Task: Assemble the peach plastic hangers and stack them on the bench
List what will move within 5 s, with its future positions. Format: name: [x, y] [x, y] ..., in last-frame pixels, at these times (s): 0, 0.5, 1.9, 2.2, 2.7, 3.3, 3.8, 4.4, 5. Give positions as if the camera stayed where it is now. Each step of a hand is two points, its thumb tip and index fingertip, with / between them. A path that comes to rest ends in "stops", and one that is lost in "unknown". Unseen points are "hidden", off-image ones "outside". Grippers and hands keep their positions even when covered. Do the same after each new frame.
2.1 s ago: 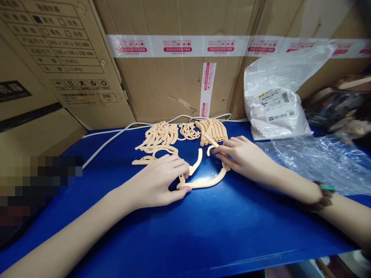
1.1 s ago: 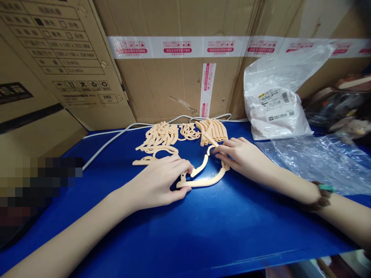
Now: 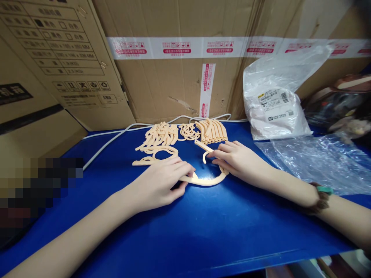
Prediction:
peach plastic folding hanger: [212, 178] [204, 178] [183, 181] [182, 182] [181, 182] [183, 169] stops
curved peach plastic hanger arm extension: hidden hidden hidden hidden hidden [161, 134] [162, 132] [220, 156] [224, 174]
left hand: [184, 180]/[192, 179] [183, 170]/[185, 169] [183, 169]/[187, 170] [182, 168]/[185, 170] [183, 166]/[183, 167] [163, 142]/[160, 145] [162, 136]/[159, 140] [201, 162]/[195, 169] [213, 200]/[214, 205]
right hand: [214, 162]/[208, 158] [210, 175]/[203, 171] [207, 190]/[207, 185] [207, 190]/[210, 188] [207, 187]/[209, 185] [211, 180]/[209, 179] [211, 181]/[209, 180] [217, 165]/[206, 140] [217, 172]/[202, 159]

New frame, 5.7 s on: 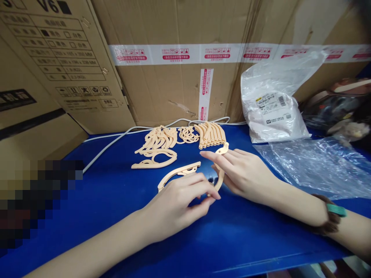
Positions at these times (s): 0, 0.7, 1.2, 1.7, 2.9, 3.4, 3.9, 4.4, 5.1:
peach plastic folding hanger: [180, 171] [180, 171] [196, 189] [196, 177] [198, 173] [199, 173] [200, 174] stops
curved peach plastic hanger arm extension: [221, 171] [213, 165] [227, 168] [208, 162] [215, 167] [216, 170] [214, 172] [216, 173] [216, 175]
left hand: [211, 199]/[219, 202] [196, 187]/[207, 190] [208, 198]/[206, 183] [200, 181]/[198, 183] [201, 176]/[209, 170] [201, 179]/[207, 178] stops
right hand: [217, 171]/[202, 155] [222, 166]/[203, 150] [216, 160]/[210, 159] [213, 167]/[207, 163] [211, 172]/[206, 174] [213, 175]/[205, 171] [212, 177]/[208, 170] [213, 178]/[219, 176] [213, 179]/[222, 177]

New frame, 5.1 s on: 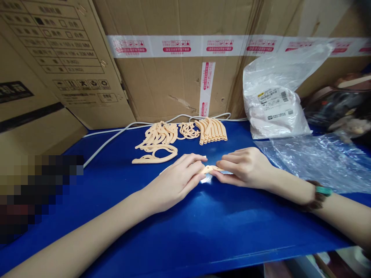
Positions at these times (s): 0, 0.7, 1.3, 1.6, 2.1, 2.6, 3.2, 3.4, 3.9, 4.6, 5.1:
peach plastic folding hanger: [204, 169] [204, 171] [206, 174] [206, 173] [205, 174] [204, 175] [195, 188] [195, 189] [197, 188] [197, 177] [195, 182]
curved peach plastic hanger arm extension: [217, 169] [218, 171] [221, 173] [220, 173] [220, 174] [221, 175] [229, 183] [229, 186] [226, 179] [212, 173] [207, 187]
left hand: [204, 175]/[209, 174] [205, 177]/[209, 179] [206, 179]/[208, 183] [206, 179]/[209, 184] [206, 178]/[209, 183] [206, 181]/[208, 185] [198, 175]/[208, 174] [199, 171]/[206, 169] [200, 168]/[206, 166] [198, 164]/[201, 162] [197, 168]/[199, 164]
right hand: [214, 173]/[223, 172] [213, 176]/[225, 171] [214, 175]/[226, 172] [214, 176]/[227, 171] [215, 177]/[225, 172] [215, 179]/[227, 173] [218, 183]/[227, 185] [214, 183]/[215, 191] [214, 181]/[209, 186] [212, 191]/[218, 176] [213, 200]/[212, 188]

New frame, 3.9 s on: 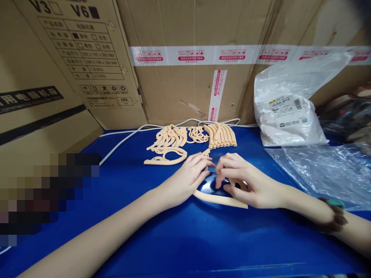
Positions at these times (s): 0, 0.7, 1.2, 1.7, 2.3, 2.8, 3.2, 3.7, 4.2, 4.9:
peach plastic folding hanger: [208, 192] [208, 181] [206, 185] [206, 179] [209, 180] [222, 186] [216, 184] [211, 163] [212, 161] [181, 139]
curved peach plastic hanger arm extension: [238, 185] [223, 178] [218, 191] [220, 181] [216, 183] [227, 176] [210, 175] [202, 155] [200, 154] hidden
left hand: [211, 172]/[217, 171] [209, 168]/[212, 167] [207, 172]/[210, 168] [210, 178]/[212, 161] [199, 167]/[213, 167] [206, 182]/[220, 166] [220, 209]/[219, 161] [207, 177]/[211, 147] [206, 179]/[209, 147] [181, 153]/[181, 127]
right hand: [226, 186]/[220, 191] [224, 196]/[229, 182] [224, 206]/[222, 193] [228, 189]/[220, 185] [232, 175]/[222, 175] [225, 168]/[220, 166] [221, 178]/[221, 177] [224, 160]/[230, 166] [225, 157]/[228, 164] [222, 174]/[214, 162]

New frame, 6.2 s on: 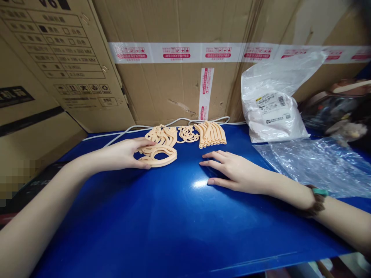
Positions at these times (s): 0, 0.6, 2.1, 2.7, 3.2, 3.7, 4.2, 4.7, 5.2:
left hand: [156, 164]/[155, 142] [156, 164]/[157, 141] [137, 164]/[145, 135] stops

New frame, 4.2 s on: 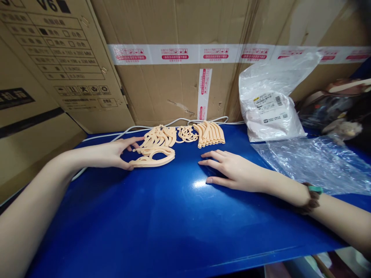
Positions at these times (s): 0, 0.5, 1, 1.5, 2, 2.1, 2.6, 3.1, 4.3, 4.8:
small peach plastic hanger hook: hidden hidden hidden hidden hidden hidden hidden [189, 132] [186, 115] [184, 119]
left hand: [135, 165]/[145, 137] [136, 165]/[146, 138] [136, 164]/[145, 137] [138, 164]/[145, 134] [195, 179]/[196, 161] [196, 181]/[198, 163] stops
right hand: [207, 182]/[198, 165] [207, 182]/[198, 165] [207, 182]/[198, 165] [207, 182]/[199, 165] [207, 182]/[199, 163] [206, 182]/[199, 163] [206, 179]/[199, 163] [192, 135]/[192, 136] [188, 116]/[191, 117] [186, 118]/[190, 121]

